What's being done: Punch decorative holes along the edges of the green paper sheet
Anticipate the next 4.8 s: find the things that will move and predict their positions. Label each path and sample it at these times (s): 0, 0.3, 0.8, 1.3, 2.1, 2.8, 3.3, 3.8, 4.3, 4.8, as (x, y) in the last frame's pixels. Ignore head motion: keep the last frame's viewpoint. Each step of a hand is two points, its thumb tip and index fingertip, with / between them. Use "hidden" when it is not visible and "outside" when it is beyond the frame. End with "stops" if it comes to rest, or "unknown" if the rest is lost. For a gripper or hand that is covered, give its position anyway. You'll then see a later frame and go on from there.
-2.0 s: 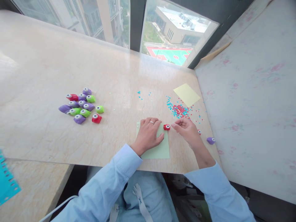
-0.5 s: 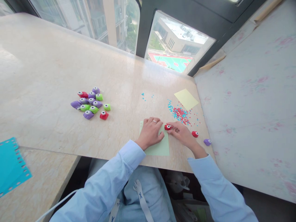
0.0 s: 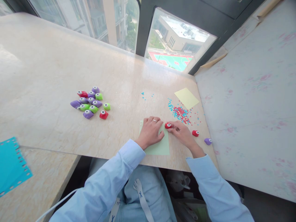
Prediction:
right hand: (169, 129)/(166, 123) (169, 129)/(167, 122) (170, 130)/(168, 124) (170, 129)/(168, 122) (171, 129)/(171, 121) (167, 121)/(171, 123) (167, 123)/(171, 123) (167, 125)/(169, 123) (167, 126)/(168, 123) (171, 119)/(172, 118)

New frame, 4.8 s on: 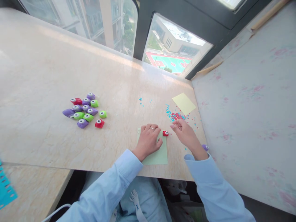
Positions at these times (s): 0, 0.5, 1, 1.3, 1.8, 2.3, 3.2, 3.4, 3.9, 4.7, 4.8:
red craft punch: (166, 133) (166, 133) (166, 132) (167, 132) (171, 131) (182, 136) (189, 151) (185, 156) (182, 160) (182, 159) (184, 158)
left hand: (160, 139)/(160, 132) (161, 138)/(160, 133) (160, 138)/(160, 132) (161, 138)/(160, 132) (160, 138)/(160, 133) (160, 138)/(160, 132) (166, 143)/(167, 139) (182, 157)/(185, 153) (177, 158)/(177, 158) (171, 152)/(171, 154) (169, 147)/(169, 150)
right hand: (169, 127)/(170, 125) (173, 137)/(172, 134) (168, 135)/(164, 132) (168, 134)/(164, 130) (172, 133)/(168, 129) (184, 137)/(180, 135) (194, 153)/(187, 150) (188, 158)/(182, 151) (185, 161)/(179, 156) (186, 160)/(180, 156) (188, 158)/(182, 155)

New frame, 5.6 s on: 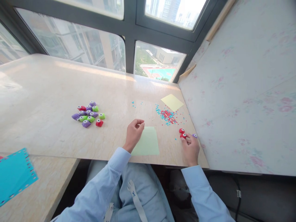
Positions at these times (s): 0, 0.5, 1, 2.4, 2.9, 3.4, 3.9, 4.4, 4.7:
red craft punch: (99, 123) (99, 123) (99, 123) (127, 134) stops
left hand: (144, 123)/(144, 123) (138, 143)/(138, 138) (109, 131)/(108, 126) (126, 137)/(128, 131) (125, 136)/(128, 130) (126, 136)/(128, 130) (125, 137)/(126, 132) (136, 135)/(137, 136) (137, 134)/(138, 137)
right hand: (183, 138)/(185, 134) (184, 140)/(186, 136) (165, 143)/(163, 142) (166, 143)/(163, 142) (145, 135)/(147, 129) (141, 135)/(143, 130) (142, 135)/(144, 132) (143, 137)/(146, 130) (159, 131)/(157, 129)

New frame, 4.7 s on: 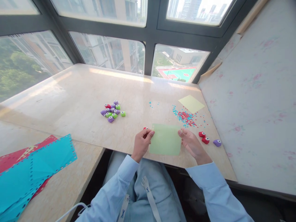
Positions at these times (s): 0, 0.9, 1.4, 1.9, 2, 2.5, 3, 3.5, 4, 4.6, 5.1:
left hand: (155, 132)/(154, 135) (145, 130)/(149, 128) (144, 130)/(148, 127) (148, 131)/(150, 129) (148, 132)/(150, 129) (148, 133)/(148, 127) (148, 131)/(150, 127) (148, 131)/(150, 127) (148, 130)/(150, 126) (148, 131)/(150, 126) (146, 128)/(145, 124)
right hand: (177, 131)/(174, 129) (170, 133)/(170, 133) (170, 133)/(170, 134) (169, 133)/(168, 133) (169, 133)/(168, 133) (174, 131)/(176, 126) (165, 141)/(161, 135) (165, 141)/(161, 135) (165, 141)/(161, 135) (165, 141)/(161, 136) (170, 137)/(166, 129)

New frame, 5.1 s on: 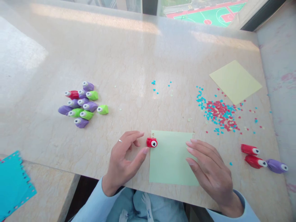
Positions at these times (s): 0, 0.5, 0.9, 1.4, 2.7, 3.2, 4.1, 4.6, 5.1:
left hand: (144, 146)/(144, 136) (149, 140)/(138, 147) (161, 143)/(142, 151) (159, 142)/(142, 151) (160, 146)/(147, 148) (161, 145)/(145, 150) (162, 143)/(144, 149) (164, 142)/(146, 149) (165, 145)/(151, 146)
right hand: (190, 159)/(187, 150) (199, 156)/(196, 151) (203, 155)/(198, 149) (204, 157)/(198, 150) (202, 157)/(195, 151) (198, 157)/(192, 150) (197, 157)/(192, 151) stops

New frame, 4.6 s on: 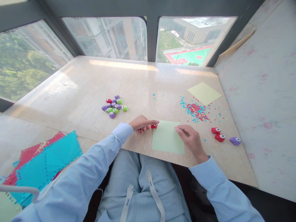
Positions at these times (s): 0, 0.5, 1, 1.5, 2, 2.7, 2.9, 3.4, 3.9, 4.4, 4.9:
left hand: (159, 122)/(149, 129) (160, 124)/(152, 130) (159, 125)/(152, 128) (158, 125)/(151, 127) (157, 126)/(152, 126) (157, 126)/(152, 126) (158, 126)/(152, 126) (158, 126)/(152, 126) (157, 124)/(148, 128) (160, 124)/(150, 125) (158, 124)/(155, 126)

